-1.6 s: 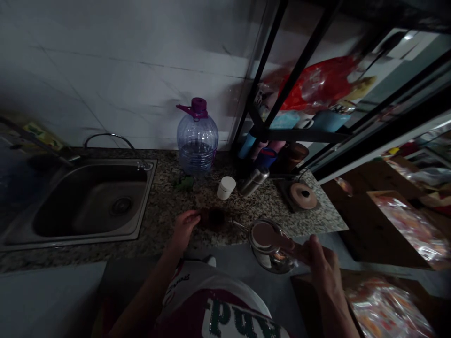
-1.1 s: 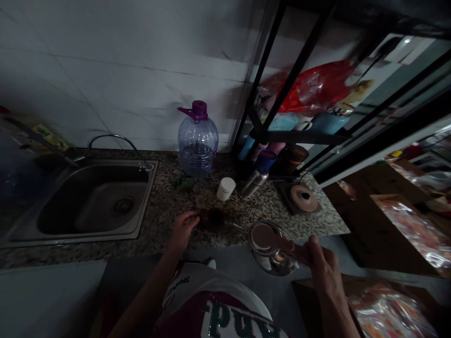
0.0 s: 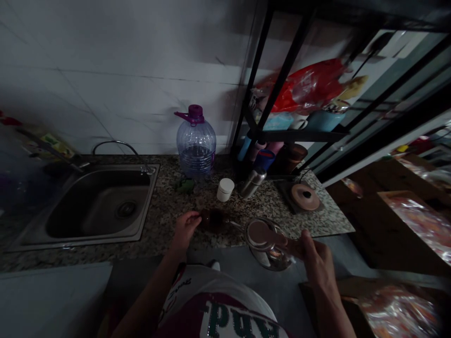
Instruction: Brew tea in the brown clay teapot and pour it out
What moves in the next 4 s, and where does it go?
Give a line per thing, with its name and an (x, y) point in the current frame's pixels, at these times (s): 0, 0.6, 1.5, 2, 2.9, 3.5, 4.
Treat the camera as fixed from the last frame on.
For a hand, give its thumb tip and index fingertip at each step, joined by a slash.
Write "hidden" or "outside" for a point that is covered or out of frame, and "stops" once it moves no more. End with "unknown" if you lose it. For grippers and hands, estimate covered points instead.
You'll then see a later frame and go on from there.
steel gooseneck kettle with pink lid and handle: (268, 244) (266, 244) (264, 241) (262, 242) (290, 237) (302, 229) (301, 227)
left hand: (201, 218)/(201, 217) (201, 219)/(200, 217) (202, 218)/(203, 216) (202, 219)/(203, 217) (210, 216)/(210, 215) (233, 217)/(233, 216) (254, 218)/(259, 223)
right hand: (301, 229)/(306, 255) (296, 229)/(299, 252) (293, 227)/(300, 250) (291, 226)/(296, 250) (340, 249)/(328, 264) (345, 250)/(330, 259) (344, 247)/(325, 252)

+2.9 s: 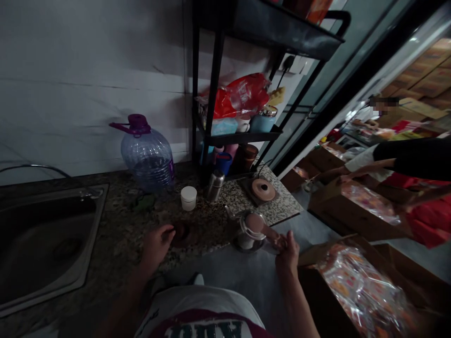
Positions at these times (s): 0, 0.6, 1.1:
steel gooseneck kettle with pink lid and handle: (252, 231) (263, 220) (261, 218)
left hand: (173, 231)/(174, 230) (200, 225)/(200, 224) (223, 221)/(228, 224)
right hand: (288, 230)/(283, 246) (294, 229)/(286, 240) (293, 227)/(282, 235)

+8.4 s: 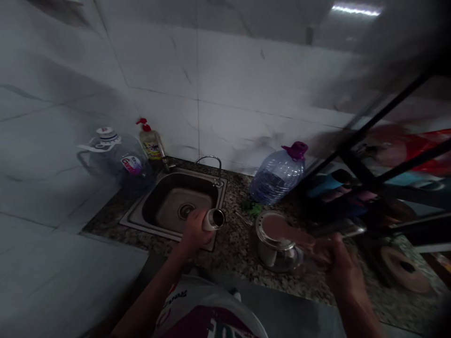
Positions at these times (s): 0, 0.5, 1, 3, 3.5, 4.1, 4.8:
steel gooseneck kettle with pink lid and handle: (278, 242) (242, 220) (236, 221) (392, 306) (401, 306) (412, 306) (402, 296)
small white cup: (214, 220) (198, 210) (194, 206) hidden (351, 280) (337, 275) (338, 274)
brown clay teapot lid: hidden hidden hidden (292, 255) (292, 255) (292, 255) (278, 252)
left hand: (211, 227)/(210, 214) (195, 217)/(196, 205) (191, 215)/(191, 204) unknown
right hand: (318, 244)/(320, 250) (271, 198)/(276, 227) (271, 208)/(264, 229) outside unknown

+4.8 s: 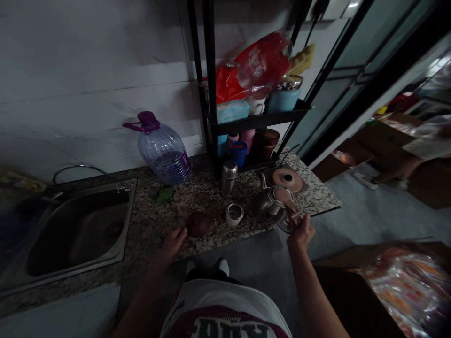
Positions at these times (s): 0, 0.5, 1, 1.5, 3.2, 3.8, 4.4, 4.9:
brown clay teapot: (198, 224) (198, 219) (212, 214) (215, 214) stops
brown clay teapot lid: (198, 221) (197, 216) (212, 209) (215, 208) (217, 208) stops
left hand: (189, 228)/(187, 234) (188, 227)/(184, 235) (201, 215)/(191, 223) (208, 211)/(194, 218) (209, 208)/(195, 214) stops

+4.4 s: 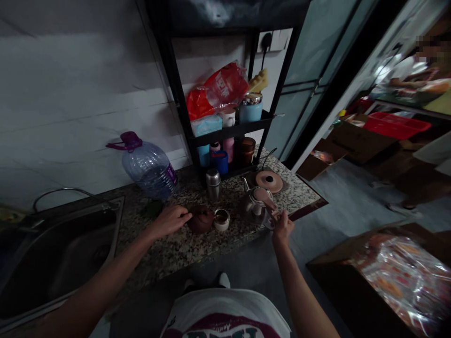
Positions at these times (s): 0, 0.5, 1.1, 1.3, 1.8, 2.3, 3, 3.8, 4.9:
left hand: (194, 215)/(180, 222) (193, 213)/(181, 221) (194, 213)/(184, 220) (194, 212)/(185, 222) (195, 210)/(187, 220) (196, 210)/(189, 219) (196, 209)/(190, 218) stops

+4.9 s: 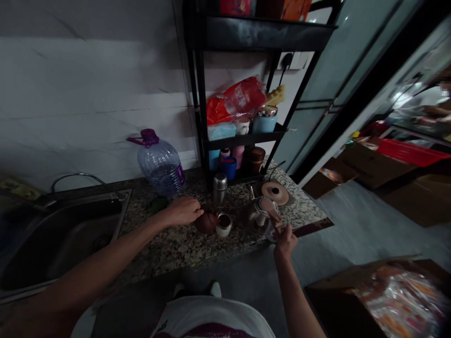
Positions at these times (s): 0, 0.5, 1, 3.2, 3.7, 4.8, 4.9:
steel gooseneck kettle with pink lid and handle: (262, 213) (263, 213) (263, 213) hidden (205, 263) (202, 260) (202, 260)
brown clay teapot: (206, 223) (206, 223) (199, 230) (188, 236) stops
brown clay teapot lid: (211, 219) (211, 219) (199, 224) (176, 231) (164, 232) stops
left hand: (202, 211)/(195, 217) (200, 212)/(192, 220) (186, 231)/(180, 241) (178, 234)/(182, 231) (168, 233)/(172, 230) stops

